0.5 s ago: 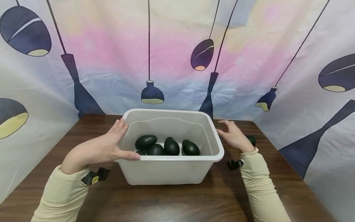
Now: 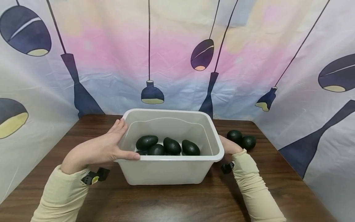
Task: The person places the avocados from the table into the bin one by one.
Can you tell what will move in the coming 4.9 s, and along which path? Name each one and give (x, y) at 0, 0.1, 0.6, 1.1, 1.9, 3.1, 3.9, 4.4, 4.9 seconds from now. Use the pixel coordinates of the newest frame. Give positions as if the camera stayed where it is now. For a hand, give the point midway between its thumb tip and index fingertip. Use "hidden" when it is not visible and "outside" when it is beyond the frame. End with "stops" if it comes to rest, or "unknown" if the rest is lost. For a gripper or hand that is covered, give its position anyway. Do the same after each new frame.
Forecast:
dark green avocado: hidden hidden hidden hidden (218, 132) (228, 105) (194, 151) stops

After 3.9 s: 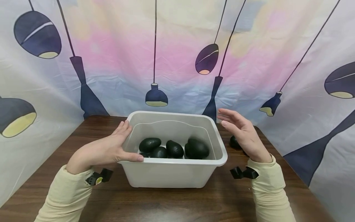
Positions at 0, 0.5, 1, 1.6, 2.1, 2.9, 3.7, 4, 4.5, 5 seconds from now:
dark green avocado: (252, 147) (252, 147) (251, 145) (251, 145) (246, 124) hidden hidden hidden hidden hidden
right hand: (217, 116) (243, 117) (245, 141) (246, 139) (241, 119) (216, 124) (231, 132) (227, 136) (234, 142) (235, 139)

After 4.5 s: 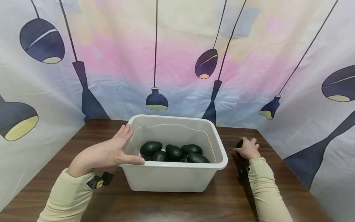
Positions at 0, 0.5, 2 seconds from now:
dark green avocado: (240, 146) (240, 144) (194, 140)
right hand: (234, 145) (235, 141) (216, 122)

